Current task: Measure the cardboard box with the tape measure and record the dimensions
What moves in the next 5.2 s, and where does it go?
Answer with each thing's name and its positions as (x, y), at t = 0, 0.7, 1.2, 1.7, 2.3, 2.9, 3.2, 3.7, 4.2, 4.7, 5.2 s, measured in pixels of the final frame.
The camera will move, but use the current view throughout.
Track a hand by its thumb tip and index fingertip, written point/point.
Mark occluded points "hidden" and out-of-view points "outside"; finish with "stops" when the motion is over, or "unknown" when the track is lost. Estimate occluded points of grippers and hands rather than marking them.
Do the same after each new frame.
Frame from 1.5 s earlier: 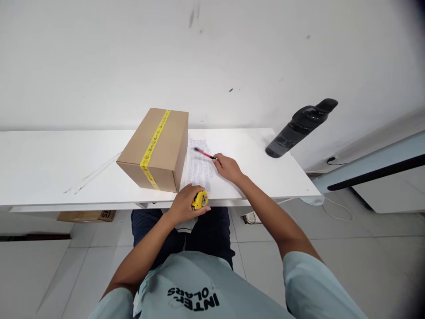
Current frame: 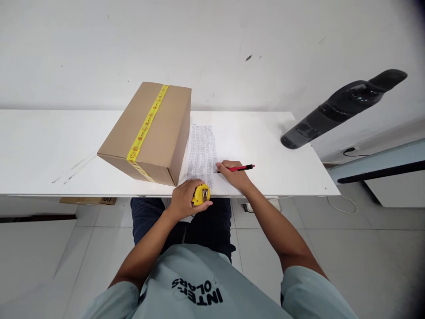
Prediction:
yellow tape measure: (201, 195) (201, 194) (201, 194) (202, 195) (189, 230) (167, 218) (200, 179) (189, 155) (196, 154) (196, 151) (195, 149)
red and black pen: (236, 168) (238, 168) (239, 167) (240, 169) (211, 172) (172, 176) stops
left hand: (212, 203)/(204, 184) (211, 203)/(205, 184) (212, 203)/(204, 184) (211, 203)/(205, 184) (203, 254)/(192, 213) (144, 269)/(154, 209) (62, 169)/(77, 170) (94, 138)/(93, 137) (106, 147)/(113, 148) (102, 154)/(94, 176) (103, 153)/(99, 174)
right hand: (215, 164)/(224, 175) (217, 163)/(229, 174) (218, 163)/(229, 173) (218, 163)/(227, 175) (215, 166)/(212, 160) (164, 231)/(167, 204) (195, 187)/(213, 160) (182, 165)/(196, 139) (190, 162)/(203, 136) (193, 160)/(202, 131) (192, 160)/(198, 131)

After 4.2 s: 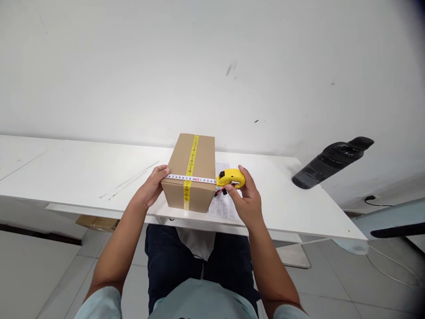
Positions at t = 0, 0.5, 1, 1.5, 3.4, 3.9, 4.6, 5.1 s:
yellow tape measure: (231, 179) (232, 177) (231, 175) (250, 221) (209, 237) (216, 230) (240, 186) (234, 184)
left hand: (171, 168)/(168, 170) (169, 172)/(157, 188) (168, 172)/(159, 187) (148, 208)/(141, 230) (182, 247)/(187, 250) (189, 239)/(201, 239) (115, 185)/(116, 181) (127, 190)/(120, 181)
right hand: (226, 185)/(235, 167) (228, 183)/(234, 164) (228, 183)/(232, 163) (247, 223)/(248, 203) (210, 251)/(212, 225) (216, 240)/(217, 216) (239, 193)/(245, 178) (234, 194)/(238, 177)

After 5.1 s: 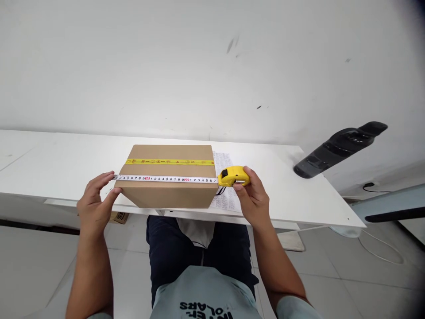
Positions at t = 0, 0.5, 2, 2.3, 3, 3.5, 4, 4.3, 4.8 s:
cardboard box with yellow tape: (168, 175) (168, 175) (171, 177) (171, 171) (186, 173) stops
yellow tape measure: (234, 176) (232, 175) (210, 225) (208, 237) (187, 234) (215, 203) (237, 179) (234, 180) (248, 191)
right hand: (233, 187)/(238, 170) (233, 185)/(237, 166) (214, 226)/(211, 202) (212, 246)/(207, 222) (188, 247)/(185, 214) (217, 213)/(221, 188) (238, 184)/(239, 167) (236, 184)/(237, 168) (250, 194)/(251, 181)

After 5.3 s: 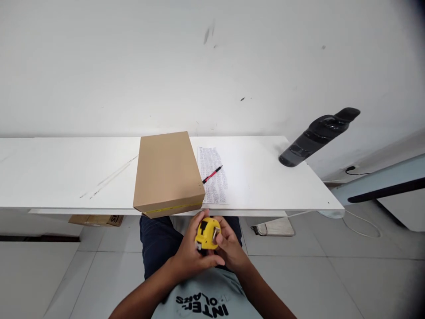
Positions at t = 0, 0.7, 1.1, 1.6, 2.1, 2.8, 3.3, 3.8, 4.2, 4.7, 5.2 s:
yellow tape measure: (208, 234) (218, 220) (220, 223) (220, 223) (221, 223) (220, 223) (221, 222) (221, 223) (219, 226) (193, 248) (179, 240)
red and black pen: (212, 175) (217, 168) (247, 185) (246, 184) (246, 184) (247, 184) (247, 183) (248, 184) (240, 188) (213, 172) (213, 172)
left hand: (222, 269)/(203, 214) (227, 226)/(223, 211) (224, 221)/(222, 210) (225, 222)/(222, 210) (226, 221)/(222, 210) (226, 221)/(221, 210) (227, 220)/(222, 209) (226, 221)/(222, 210) (233, 237)/(225, 213) (219, 264)/(195, 222) (165, 262)/(162, 259)
right hand: (217, 238)/(209, 225) (225, 171)/(222, 168) (229, 177)/(232, 189) (227, 180)/(237, 190) (228, 180)/(234, 190) (229, 180)/(236, 190) (231, 179)/(235, 189) (232, 179)/(236, 189) (229, 178)/(227, 179) (210, 238)/(193, 219) (176, 251)/(176, 231)

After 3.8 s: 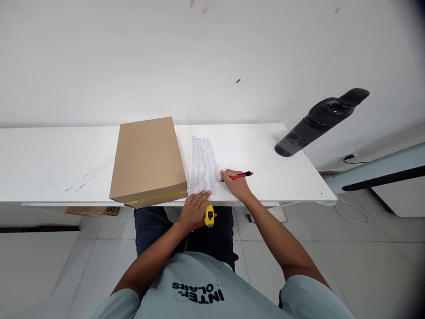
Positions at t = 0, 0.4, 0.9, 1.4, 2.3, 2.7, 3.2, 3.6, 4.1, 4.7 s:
cardboard box with yellow tape: (148, 162) (148, 162) (148, 162) (148, 162) (148, 162) (148, 162) (148, 162) (133, 167) (133, 171) (140, 166)
yellow tape measure: (209, 215) (206, 219) (172, 247) (159, 238) (195, 169) (197, 167) (197, 200) (230, 187) (224, 183) (159, 222)
red and black pen: (237, 176) (229, 180) (203, 165) stops
left hand: (214, 213)/(211, 202) (220, 230)/(212, 207) (199, 261)/(173, 221) (143, 260)/(139, 258) (105, 205)/(110, 192) (112, 202)/(111, 195) (181, 218)/(183, 212) (171, 192)/(158, 186) (98, 208)/(93, 199) (142, 238)/(144, 235)
right hand: (221, 171)/(225, 182) (218, 170)/(217, 171) (188, 238)/(175, 215) (154, 250)/(158, 228) (195, 176)/(200, 154) (196, 174)/(202, 152) (197, 208)/(201, 187) (228, 189)/(236, 183) (220, 187)/(229, 177) (152, 242)/(164, 207)

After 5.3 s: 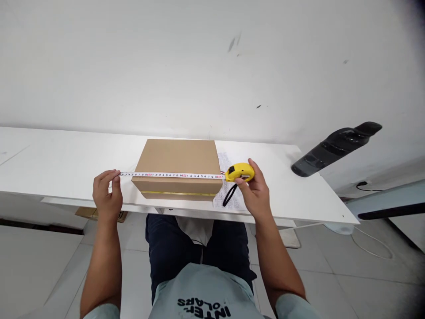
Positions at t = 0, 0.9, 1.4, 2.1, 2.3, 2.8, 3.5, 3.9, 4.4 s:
cardboard box with yellow tape: (179, 169) (179, 169) (179, 169) (188, 185) (188, 185) (191, 181) stops
yellow tape measure: (240, 173) (233, 196) (215, 213) (191, 260) (179, 252) (205, 258) (264, 191) (243, 186) (242, 184)
left hand: (117, 177)/(119, 171) (162, 214)/(165, 215) (170, 210)/(150, 197) (176, 148)/(165, 142) (188, 139)/(180, 138) (197, 309)/(189, 278) (117, 196)/(118, 194) (160, 225)/(161, 191) (165, 219)/(160, 190)
right hand: (235, 179)/(246, 160) (230, 201)/(234, 184) (216, 214)/(220, 189) (192, 288)/(180, 241) (177, 277)/(171, 231) (210, 289)/(204, 234) (263, 201)/(272, 177) (242, 196)/(246, 172) (242, 194)/(247, 170)

